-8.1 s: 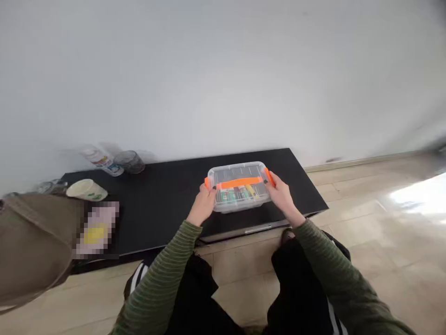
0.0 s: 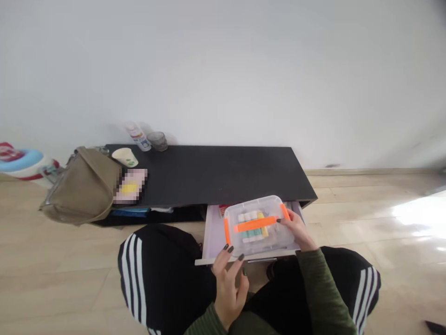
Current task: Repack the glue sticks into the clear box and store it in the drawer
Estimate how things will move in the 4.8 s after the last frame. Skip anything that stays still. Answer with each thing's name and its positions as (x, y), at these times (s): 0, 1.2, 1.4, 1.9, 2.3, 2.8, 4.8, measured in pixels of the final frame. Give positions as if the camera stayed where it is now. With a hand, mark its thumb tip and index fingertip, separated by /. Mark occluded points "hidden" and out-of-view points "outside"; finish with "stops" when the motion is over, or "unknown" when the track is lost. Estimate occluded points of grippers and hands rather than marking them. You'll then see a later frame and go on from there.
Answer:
clear plastic box with orange latches: (257, 230) (247, 178) (245, 178) (242, 176) (243, 177) (242, 178) (226, 158)
clear lid with orange handle: (256, 224) (248, 170) (246, 170) (243, 168) (243, 170) (245, 166) (282, 164)
pale lilac drawer: (254, 255) (253, 210) (251, 213) stops
yellow glue stick: (263, 224) (255, 181) (254, 179) (253, 176) (253, 176) (239, 159) (239, 159)
left hand: (238, 272)/(238, 255) (230, 214)/(229, 201) (215, 183)/(213, 173) (221, 162)/(220, 170) (218, 164)/(218, 172) (214, 166)/(215, 173) (222, 171)/(221, 173)
right hand: (277, 221)/(276, 214) (266, 172)/(269, 173) (264, 170)/(270, 173) (262, 167)/(262, 168) (265, 164)/(269, 160) (269, 154)/(273, 147) (221, 170)/(221, 160)

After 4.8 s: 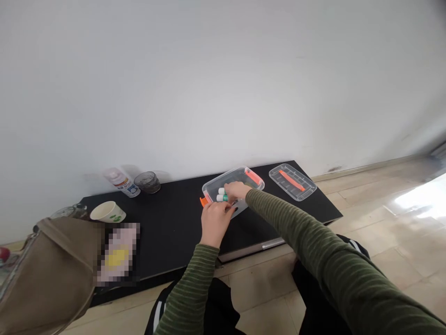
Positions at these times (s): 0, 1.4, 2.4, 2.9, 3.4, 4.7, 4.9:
green and white glue stick: hidden (243, 189) (243, 189) (237, 191) (231, 194) (283, 187) (281, 187)
yellow glue stick: (247, 186) (247, 186) (247, 186) (238, 187) (229, 188) (284, 183) (282, 185)
left hand: (234, 208)/(232, 210) (269, 194)/(265, 195) (267, 204)/(268, 192) (260, 213)/(260, 200) (255, 215)/(254, 200) (266, 208)/(261, 204) (265, 208)/(259, 200)
right hand: (229, 203)/(226, 191) (277, 200)/(270, 195) (278, 189)/(278, 185) unknown

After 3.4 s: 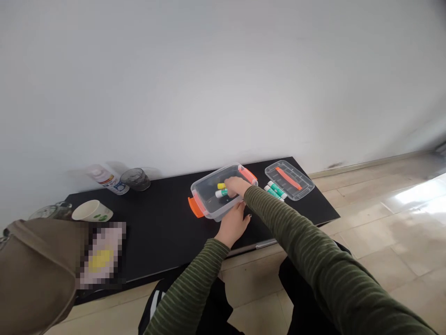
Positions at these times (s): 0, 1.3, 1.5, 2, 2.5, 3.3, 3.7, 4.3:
green and white glue stick: hidden (285, 193) (285, 193) (285, 193) (285, 193) (285, 193) (285, 193) (267, 197)
green and white glue stick: (222, 193) (277, 186) (275, 186) hidden hidden (279, 189) stops
yellow glue stick: (222, 186) (280, 181) (278, 183) hidden hidden (278, 185) stops
left hand: (247, 215)/(248, 200) (260, 207)/(255, 203) (259, 207)/(253, 199) (262, 207)/(255, 195) (258, 211)/(251, 193) (238, 211)/(238, 242) (239, 186)/(246, 213) (250, 209)/(248, 206)
right hand: (224, 189)/(223, 180) (278, 192)/(283, 184) (274, 190)/(279, 184) (268, 193)/(271, 183) (271, 190)/(271, 181) (298, 219)/(295, 240) (273, 184)/(276, 211) (264, 204)/(268, 203)

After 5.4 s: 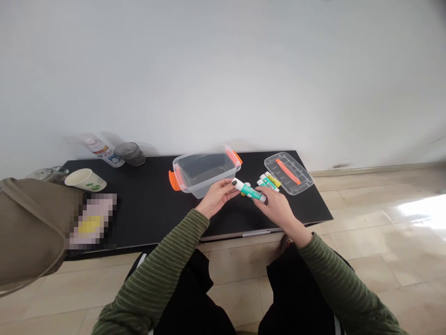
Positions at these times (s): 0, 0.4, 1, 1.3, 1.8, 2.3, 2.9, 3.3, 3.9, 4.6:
green and white glue stick: (254, 194) (252, 195) (255, 200) (264, 190) (259, 191) stops
white glue stick cap: (238, 184) (239, 187) (248, 192) (258, 183) (254, 185) stops
white glue stick cap: (258, 190) (258, 190) (258, 190) (258, 190) (255, 190) (253, 190) (251, 176) (253, 174) (254, 178) (256, 179)
left hand: (236, 183)/(237, 181) (239, 186)/(240, 185) (247, 193)/(247, 190) (249, 195)/(253, 189) (249, 196)/(252, 192) (249, 196)/(252, 191) (247, 182)/(245, 179) (245, 177)/(248, 174) (250, 180)/(250, 176) (253, 183)/(253, 179)
right hand: (256, 200)/(255, 192) (255, 203)/(253, 194) (260, 209)/(259, 206) (265, 198)/(268, 195) (257, 200)/(261, 195) (266, 192)/(269, 192) (267, 188)/(270, 188) (261, 194)/(260, 189) (262, 194)/(259, 185) (261, 193)/(261, 193)

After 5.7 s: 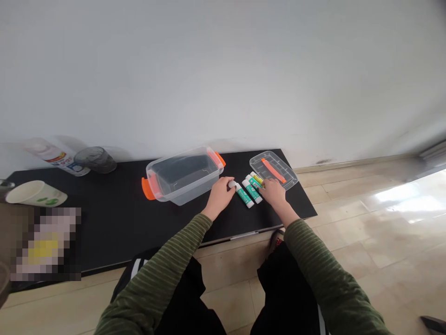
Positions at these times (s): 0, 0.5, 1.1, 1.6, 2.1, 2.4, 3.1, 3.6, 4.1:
green and white glue stick: (254, 182) (251, 179) (244, 188) (245, 190) (253, 187) (251, 188) (253, 191) (253, 191) hidden
yellow glue stick: (258, 178) (258, 178) (258, 178) (258, 178) (258, 178) (258, 178) (255, 180) (249, 187) (247, 188)
white glue stick cap: (231, 184) (230, 183) (231, 182) (232, 183) (247, 181) stops
yellow glue stick cap: (228, 197) (228, 197) (228, 197) (228, 197) (228, 197) (229, 194) (227, 191) (233, 183) (233, 182)
left hand: (235, 188)/(237, 181) (229, 181)/(230, 180) (229, 179)/(230, 177) (233, 182)/(234, 179) (229, 197)/(229, 192) (229, 197)/(230, 195) (230, 195)/(228, 193) (233, 181)/(231, 183) (233, 181)/(233, 180)
right hand: (261, 188)/(262, 187) (256, 187)/(257, 184) (252, 194)/(249, 185) (252, 197)/(248, 191) (258, 193)/(260, 190) (256, 195)/(258, 193) (259, 185)/(259, 182) (253, 192)/(249, 187) (250, 193)/(246, 185)

